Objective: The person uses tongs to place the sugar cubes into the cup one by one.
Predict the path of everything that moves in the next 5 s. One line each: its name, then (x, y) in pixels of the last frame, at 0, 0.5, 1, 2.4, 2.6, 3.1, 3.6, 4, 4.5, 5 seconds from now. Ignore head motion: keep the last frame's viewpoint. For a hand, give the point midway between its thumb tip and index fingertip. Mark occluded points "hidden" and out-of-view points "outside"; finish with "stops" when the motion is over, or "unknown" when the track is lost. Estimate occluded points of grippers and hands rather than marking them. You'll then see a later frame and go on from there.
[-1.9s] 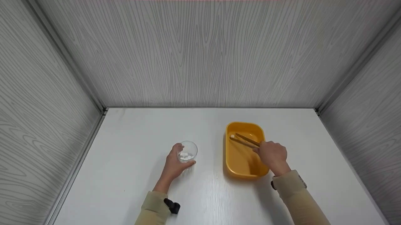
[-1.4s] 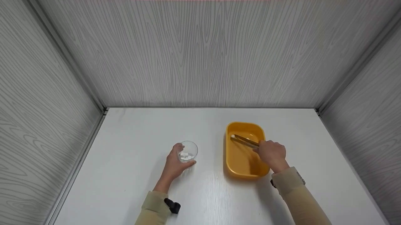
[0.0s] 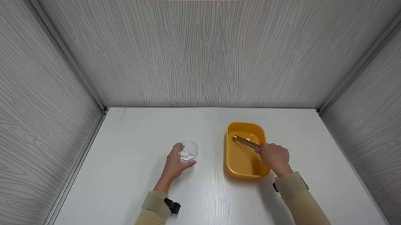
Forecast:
metal tongs: (248, 143) (249, 141) (242, 140) (216, 149) (220, 148) (239, 143) (250, 145) (255, 145) stops
white sugar cube: (235, 137) (234, 132) (225, 130) hidden hidden hidden hidden hidden hidden hidden
right hand: (256, 150) (259, 149) (252, 149) (228, 157) (232, 156) (247, 154) (259, 155) (264, 155) stops

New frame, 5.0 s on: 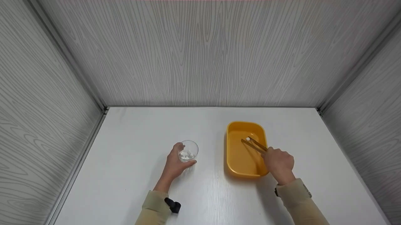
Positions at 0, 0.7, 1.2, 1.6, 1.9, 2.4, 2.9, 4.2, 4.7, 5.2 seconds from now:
metal tongs: (257, 146) (258, 146) (259, 146) (259, 147) (258, 146) (254, 144) (244, 146) (221, 150) (239, 145) (255, 144)
white sugar cube: (248, 139) (248, 139) (247, 139) (247, 140) (245, 138) (240, 134) (227, 136) hidden hidden hidden
right hand: (264, 155) (266, 155) (268, 155) (269, 156) (267, 155) (264, 154) (254, 156) (232, 159) (248, 155) (263, 152)

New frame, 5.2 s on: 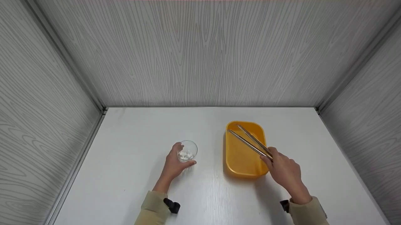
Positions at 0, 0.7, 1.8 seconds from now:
metal tongs: (254, 144) (279, 144) hidden
right hand: (262, 152) (286, 153) unknown

